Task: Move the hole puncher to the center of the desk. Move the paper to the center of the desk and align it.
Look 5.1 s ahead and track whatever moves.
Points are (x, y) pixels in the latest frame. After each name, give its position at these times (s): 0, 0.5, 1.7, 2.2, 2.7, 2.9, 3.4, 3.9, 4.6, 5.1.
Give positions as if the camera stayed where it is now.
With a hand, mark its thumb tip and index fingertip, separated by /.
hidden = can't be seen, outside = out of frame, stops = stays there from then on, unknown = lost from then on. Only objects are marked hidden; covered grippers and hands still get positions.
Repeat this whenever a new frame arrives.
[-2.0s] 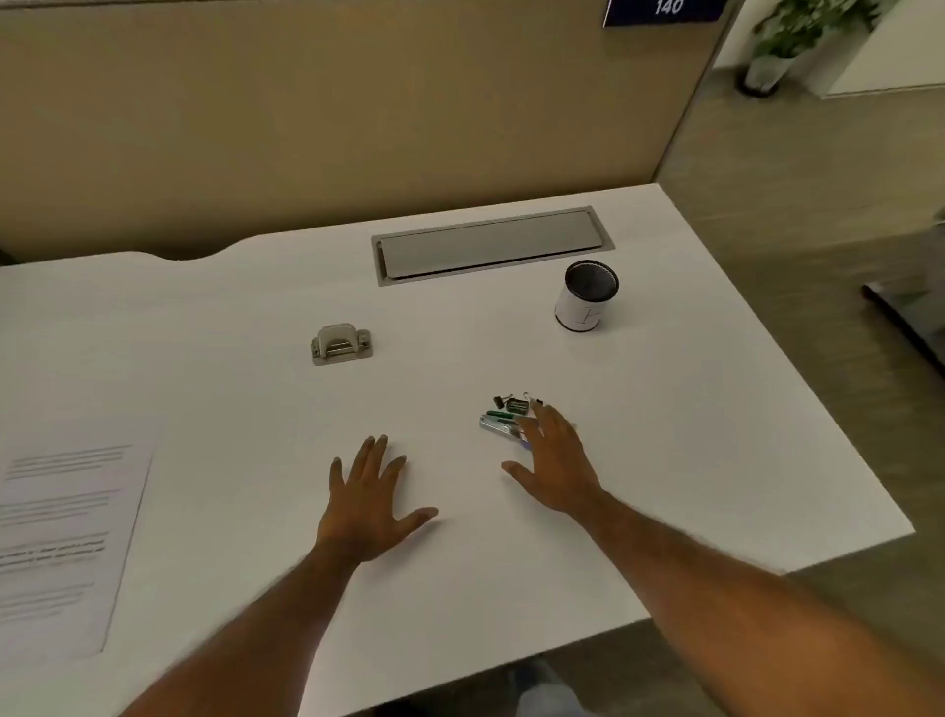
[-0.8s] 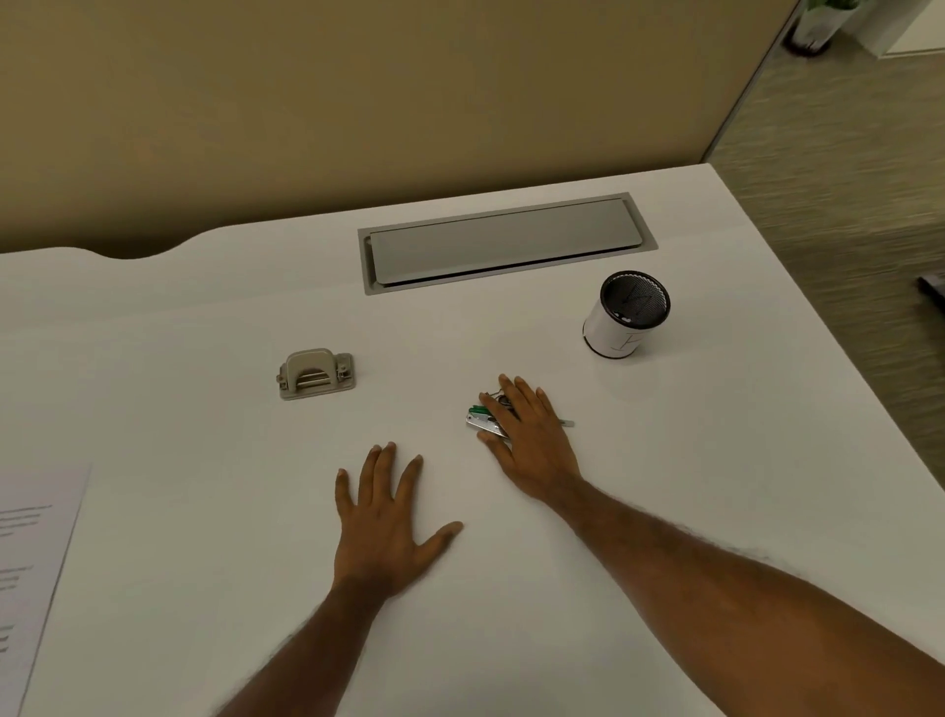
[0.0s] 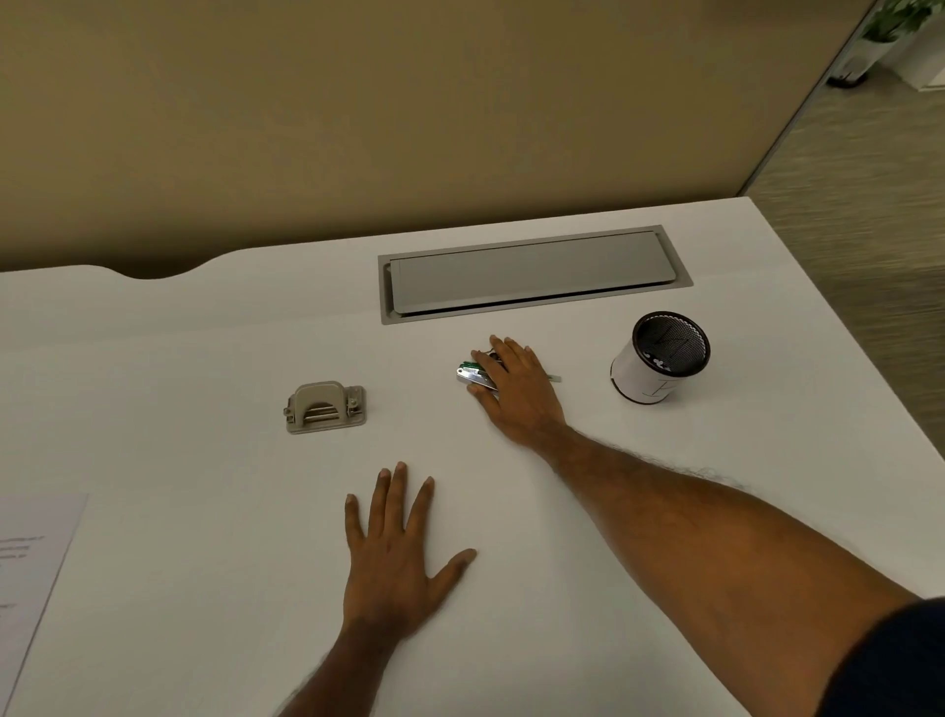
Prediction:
stack of printed paper: (25, 577) (25, 577) (25, 577) (25, 577) (25, 577) (25, 577) (45, 617) (51, 609) (45, 610) (29, 611)
left hand: (466, 546)/(426, 483) (465, 547)/(423, 475) outside/(201, 660) outside/(39, 688) outside outside outside outside outside outside
right hand: (476, 384)/(479, 354) (485, 399)/(498, 359) outside/(357, 594) outside/(172, 616) outside/(46, 628) outside/(33, 634) outside/(23, 666) outside outside/(13, 669) outside/(18, 667)

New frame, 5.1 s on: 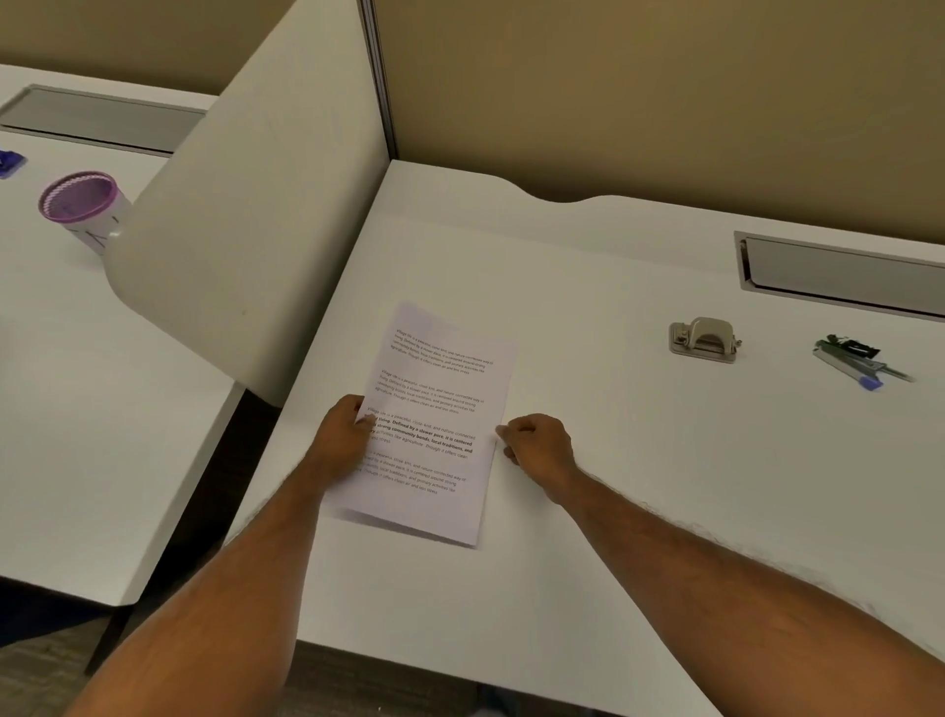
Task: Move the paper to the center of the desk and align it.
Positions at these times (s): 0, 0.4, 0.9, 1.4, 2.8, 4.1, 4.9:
stack of printed paper: (428, 417) (444, 419) (527, 422) (658, 426) (720, 434) (714, 411) (710, 397)
left hand: (369, 412)/(371, 407) (382, 412)/(387, 406) (465, 407)/(470, 402) (532, 386)/(548, 407) (638, 409)/(643, 397) (634, 362)/(637, 366) (628, 353)/(628, 358)
right hand: (502, 431)/(509, 443) (519, 404)/(519, 422) (573, 434)/(567, 414) (698, 450)/(695, 423) (800, 429)/(788, 428) (803, 406)/(799, 398) (797, 393)/(791, 386)

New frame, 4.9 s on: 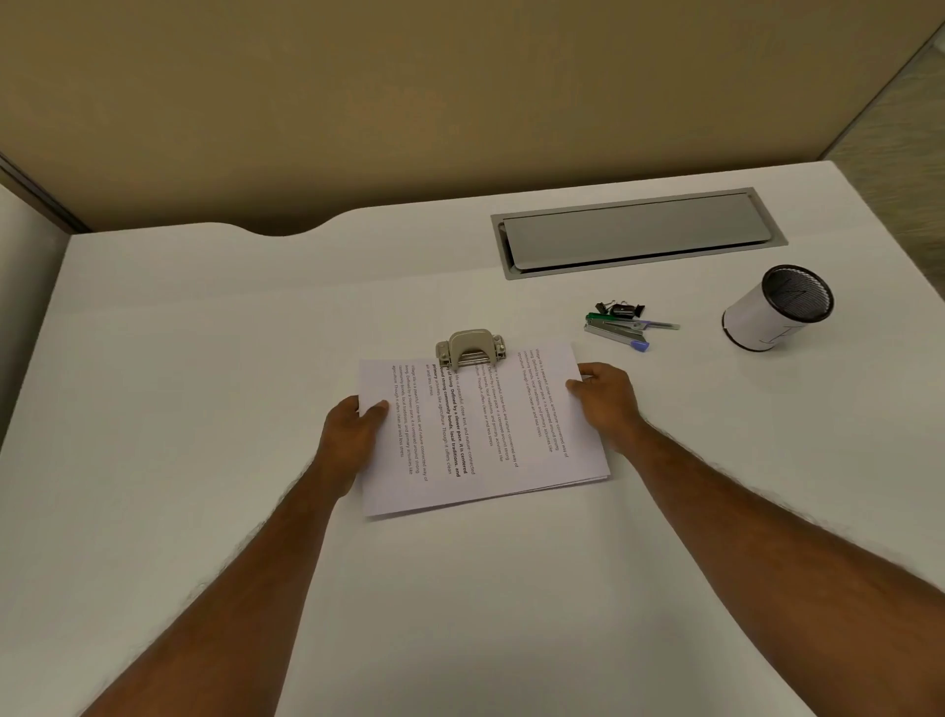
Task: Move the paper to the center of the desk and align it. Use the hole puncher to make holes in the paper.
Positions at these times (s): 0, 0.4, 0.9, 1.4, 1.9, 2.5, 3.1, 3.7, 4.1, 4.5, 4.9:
stack of printed paper: (478, 423) (483, 423) (476, 422) (472, 425) (475, 425) (473, 424) (477, 425) (476, 429) (474, 431) (474, 432) (473, 455)
left hand: (380, 403)/(389, 405) (378, 402)/(390, 408) (374, 402)/(380, 409) (374, 403)/(382, 413) (377, 404)/(384, 413) (376, 404)/(384, 411) (377, 404)/(385, 413) (375, 403)/(384, 413) (375, 405)/(382, 414) (375, 411)/(383, 424) (374, 434)/(381, 448)
right hand: (569, 383)/(568, 374) (575, 380)/(575, 373) (574, 378)/(570, 375) (494, 333)/(495, 319) (442, 309)/(450, 307) (438, 308)/(440, 274) (437, 310)/(440, 275) (452, 302)/(461, 298) (492, 365)/(501, 330) (483, 365)/(483, 327) (482, 364)/(483, 326)

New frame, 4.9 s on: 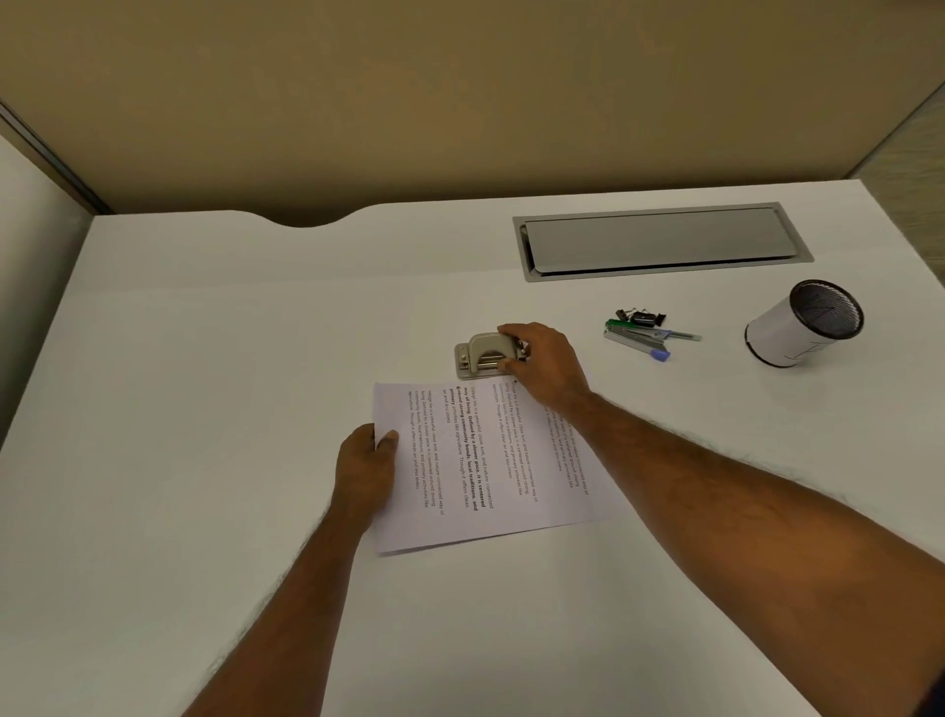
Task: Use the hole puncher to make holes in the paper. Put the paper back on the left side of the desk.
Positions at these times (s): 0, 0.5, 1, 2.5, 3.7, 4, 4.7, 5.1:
stack of printed paper: (486, 457) (489, 489) (520, 511) (551, 465) (567, 489) (571, 474) (540, 459) (528, 488)
left hand: (387, 429)/(393, 445) (392, 476)/(403, 477) (418, 516)/(426, 511) (480, 497)/(457, 449) (494, 495)/(483, 455) (493, 478)/(490, 449) (469, 453)/(468, 425) (438, 473)/(442, 452)
right hand: (499, 364)/(502, 326) (583, 471)/(587, 488) (556, 571)/(552, 549) (615, 490)/(636, 451) (623, 487)/(680, 439) (625, 478)/(651, 453) (616, 436)/(616, 410) (586, 445)/(588, 432)

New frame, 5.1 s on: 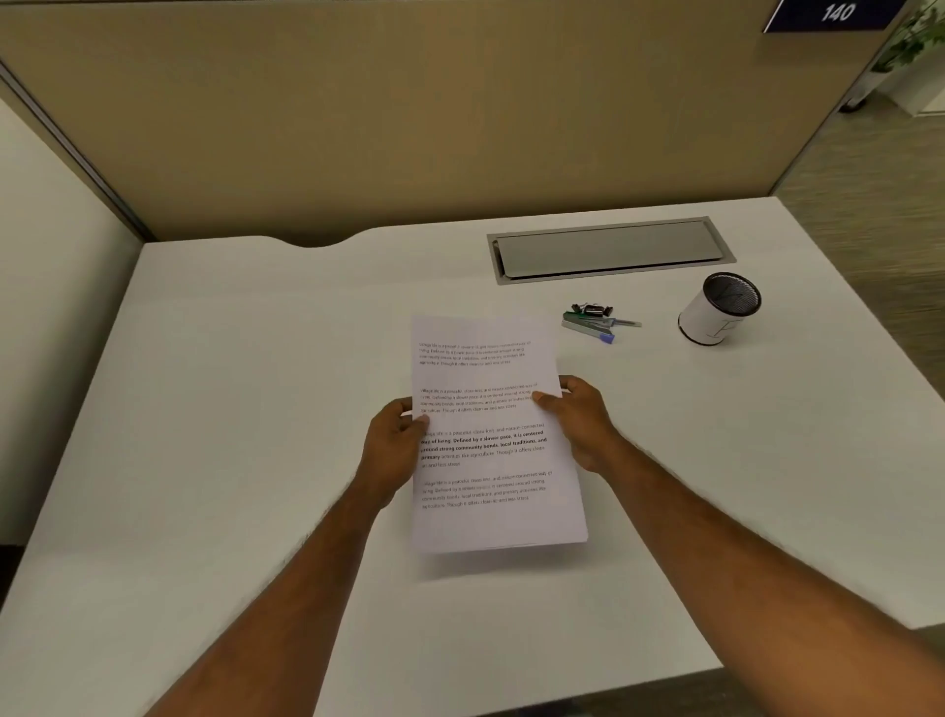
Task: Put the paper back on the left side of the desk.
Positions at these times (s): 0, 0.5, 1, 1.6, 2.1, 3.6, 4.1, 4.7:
stack of printed paper: (492, 429) (457, 458) (427, 425) (450, 386) (461, 392) (430, 433) (319, 473) (256, 488)
left hand: (422, 417)/(426, 405) (388, 450)/(395, 439) (373, 452)/(339, 425) (351, 384)/(357, 376) (370, 394)/(373, 379) (345, 507)/(353, 485) (232, 558)/(230, 531) (161, 572)/(160, 550)
right hand: (535, 395)/(537, 386) (517, 450)/(515, 434) (476, 390)/(459, 378) (509, 372)/(499, 354) (541, 372)/(531, 366) (472, 491)/(471, 470) (364, 515)/(361, 499) (302, 522)/(320, 495)

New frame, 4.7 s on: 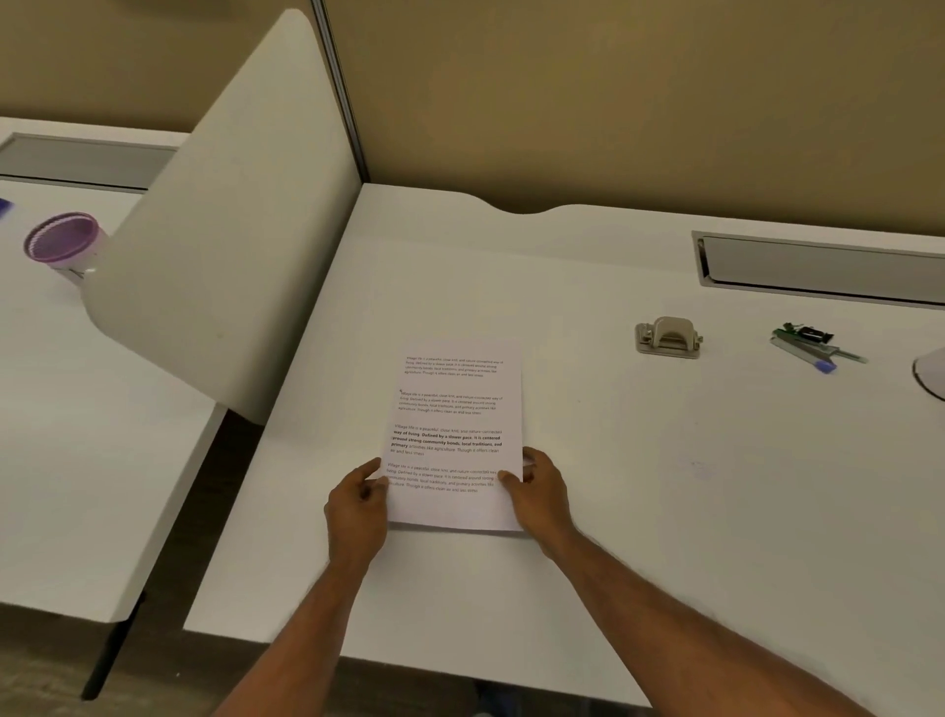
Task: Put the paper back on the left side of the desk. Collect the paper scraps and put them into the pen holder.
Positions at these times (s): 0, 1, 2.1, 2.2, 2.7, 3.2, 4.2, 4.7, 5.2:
left hand: (379, 481)/(374, 461) (450, 467)/(438, 445) (618, 486)/(582, 438) (616, 484)/(579, 438) (622, 436)/(579, 388) (677, 487)/(639, 430) (714, 526)/(692, 461) (666, 465)/(661, 430) (683, 499)/(644, 429)
right hand: (503, 472)/(516, 451) (591, 482)/(591, 475) (661, 475)/(669, 418) (663, 483)/(662, 424) (643, 421)/(642, 376) (677, 495)/(661, 441) (700, 500)/(698, 449) (698, 499)/(707, 452) (691, 483)/(699, 435)

